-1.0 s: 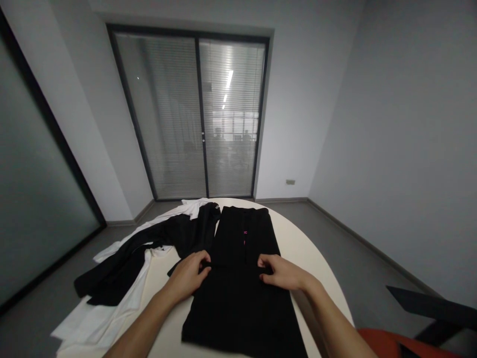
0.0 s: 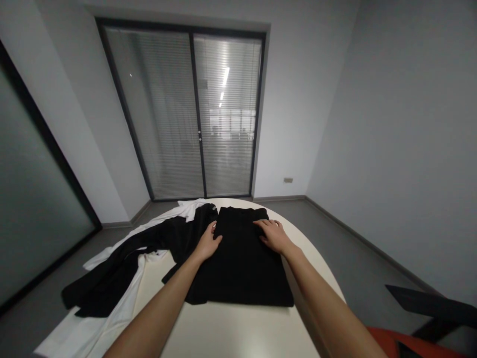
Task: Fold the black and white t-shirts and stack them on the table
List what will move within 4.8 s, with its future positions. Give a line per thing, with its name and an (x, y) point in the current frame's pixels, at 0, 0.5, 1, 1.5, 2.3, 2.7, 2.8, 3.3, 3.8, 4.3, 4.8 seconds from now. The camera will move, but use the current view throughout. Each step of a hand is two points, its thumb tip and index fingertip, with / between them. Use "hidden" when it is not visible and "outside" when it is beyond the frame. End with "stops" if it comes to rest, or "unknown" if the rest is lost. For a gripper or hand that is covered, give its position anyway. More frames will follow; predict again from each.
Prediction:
plain black garment: (244, 257) (244, 254) (243, 260) (243, 292) (244, 294) (245, 292) (245, 292) (245, 283) (246, 285) (245, 279) (245, 278)
left hand: (223, 235)/(220, 222) (234, 305)/(242, 294) (236, 308)/(240, 305) outside (220, 275)/(221, 266) (215, 241)/(213, 233) (212, 246)/(211, 236) (212, 228)/(209, 220) (213, 234)/(216, 230) (215, 241)/(214, 226) (210, 263)/(214, 249)
right hand: (263, 237)/(254, 223) (263, 245)/(266, 245) (268, 244)/(267, 240) (264, 263)/(267, 263) (273, 270)/(274, 269) (267, 238)/(264, 228) (266, 243)/(265, 229) (269, 231)/(263, 224) (266, 233)/(261, 227) (265, 234)/(262, 223) (266, 241)/(263, 233)

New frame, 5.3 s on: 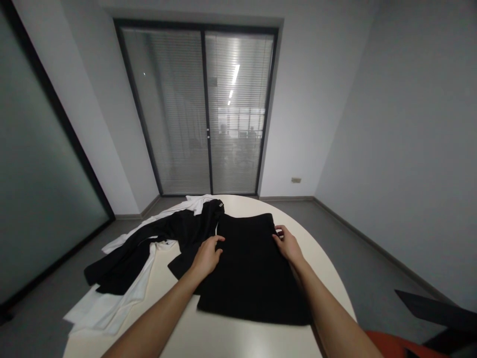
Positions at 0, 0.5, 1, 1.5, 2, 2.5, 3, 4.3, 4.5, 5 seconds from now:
plain black garment: (252, 268) (258, 254) (256, 254) (257, 256) (258, 250) (257, 249) (253, 279) (251, 280) (252, 281) (252, 270)
left hand: (221, 250)/(225, 240) (223, 263)/(222, 249) (218, 279)/(219, 263) (217, 271)/(220, 260) (228, 293)/(239, 269) (220, 277)/(230, 273) (227, 294)/(232, 288) (231, 224)/(229, 221) (232, 223)/(230, 221) (231, 210)/(230, 206)
right hand: (275, 234)/(274, 229) (284, 232)/(287, 230) (291, 275)/(290, 250) (296, 290)/(294, 259) (251, 312)/(243, 262) (266, 300)/(248, 276) (254, 295)/(247, 291) (276, 231)/(279, 229) (277, 231)/(279, 231) (283, 219)/(286, 219)

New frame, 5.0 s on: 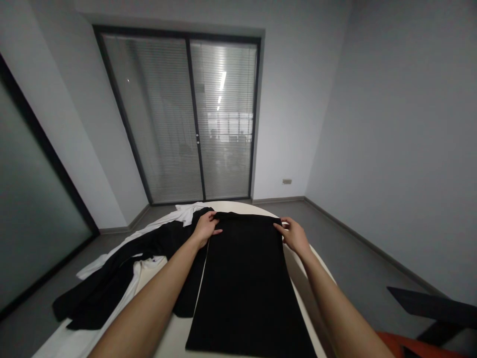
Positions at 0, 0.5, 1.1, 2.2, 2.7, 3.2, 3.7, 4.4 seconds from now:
plain black garment: (246, 282) (248, 293) (246, 315) (248, 316) (249, 312) (247, 305) (242, 279) (246, 279)
left hand: (221, 219)/(220, 215) (213, 236)/(214, 232) (190, 322)/(196, 311) (237, 315)/(239, 269) (236, 329)/(242, 277) (213, 269)/(212, 256) (214, 267)/(217, 251) (216, 279)/(222, 262)
right hand: (275, 224)/(278, 223) (285, 243)/(283, 238) (316, 345)/(306, 312) (249, 328)/(240, 269) (254, 284)/(252, 266) (267, 270)/(263, 265) (252, 245)/(249, 239) (268, 247)/(278, 254)

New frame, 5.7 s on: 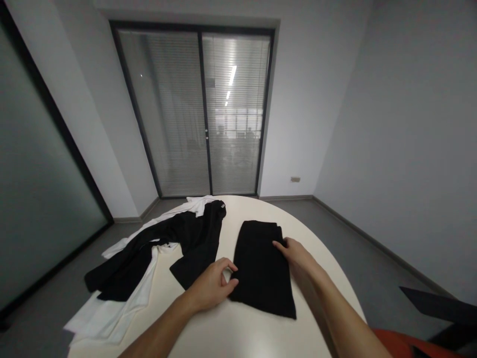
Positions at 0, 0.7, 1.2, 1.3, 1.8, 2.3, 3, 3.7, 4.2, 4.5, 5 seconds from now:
plain black garment: (261, 268) (269, 250) (282, 231) (288, 229) (295, 226) (299, 226) stops
black t-shirt with grey logo: (191, 232) (191, 232) (191, 232) (191, 232) (191, 232) (191, 232) (187, 232) (208, 249) (215, 255) (210, 257) (217, 243)
left hand: (234, 280)/(235, 272) (243, 307)/(256, 277) unknown
right hand: (273, 242)/(279, 251) (279, 230)/(284, 234) (293, 218)/(298, 220) (298, 217)/(303, 220) (282, 218)/(289, 210) (284, 228)/(279, 218) (275, 234)/(276, 222) (248, 257)/(244, 257) (253, 261)/(245, 248) (245, 274)/(233, 253) (269, 223)/(271, 219)

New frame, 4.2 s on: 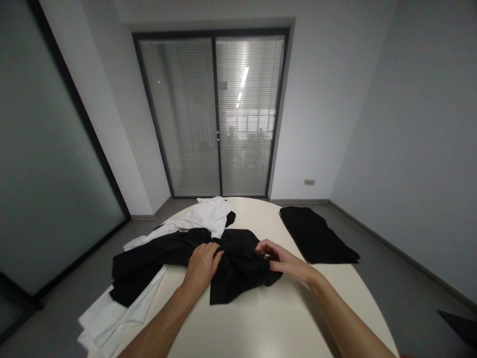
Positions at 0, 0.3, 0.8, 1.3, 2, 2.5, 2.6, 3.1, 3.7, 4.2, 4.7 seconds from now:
black t-shirt with grey logo: (227, 259) (222, 260) (229, 247) (244, 264) (231, 259) (245, 254) (249, 254) (244, 259) (246, 256) (242, 251) (241, 241)
left hand: (221, 252)/(221, 253) (239, 272)/(243, 270) (222, 266)/(229, 255) (223, 255)/(227, 240) (219, 245)/(213, 234) (234, 275)/(225, 238) (233, 281)/(235, 251) (217, 245)/(206, 223) (217, 257)/(217, 229) (216, 259)/(205, 231) (203, 235)/(200, 230)
right hand: (266, 268)/(257, 253) (257, 281)/(245, 257) (283, 229)/(285, 225) (283, 234)/(277, 243) (271, 289)/(257, 242) (281, 230)/(274, 226) (290, 225)/(285, 218) (277, 246)/(284, 219) (294, 237)/(288, 222) (276, 257)/(277, 232) (291, 238)/(290, 223)

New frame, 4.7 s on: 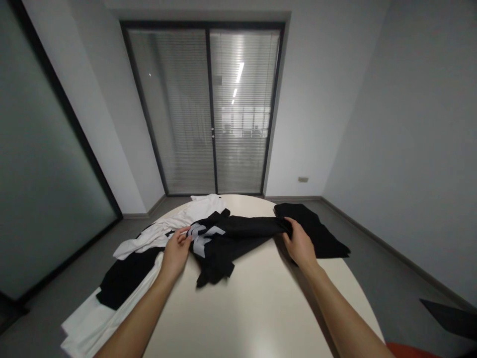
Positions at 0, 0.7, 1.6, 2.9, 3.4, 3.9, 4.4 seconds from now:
black t-shirt with grey logo: (235, 239) (236, 239) (236, 246) (246, 257) (251, 277) (254, 277) (243, 257)
left hand: (196, 233)/(193, 228) (220, 249)/(219, 241) (226, 294)/(235, 267) (229, 285)/(232, 273) outside/(255, 357) (234, 319)/(239, 295) (211, 261)/(215, 256)
right hand: (285, 234)/(284, 219) (260, 258)/(258, 247) (261, 254)/(256, 245) (277, 252)/(274, 256) (270, 259)/(276, 264) (265, 264)/(262, 245) (268, 256)/(272, 248)

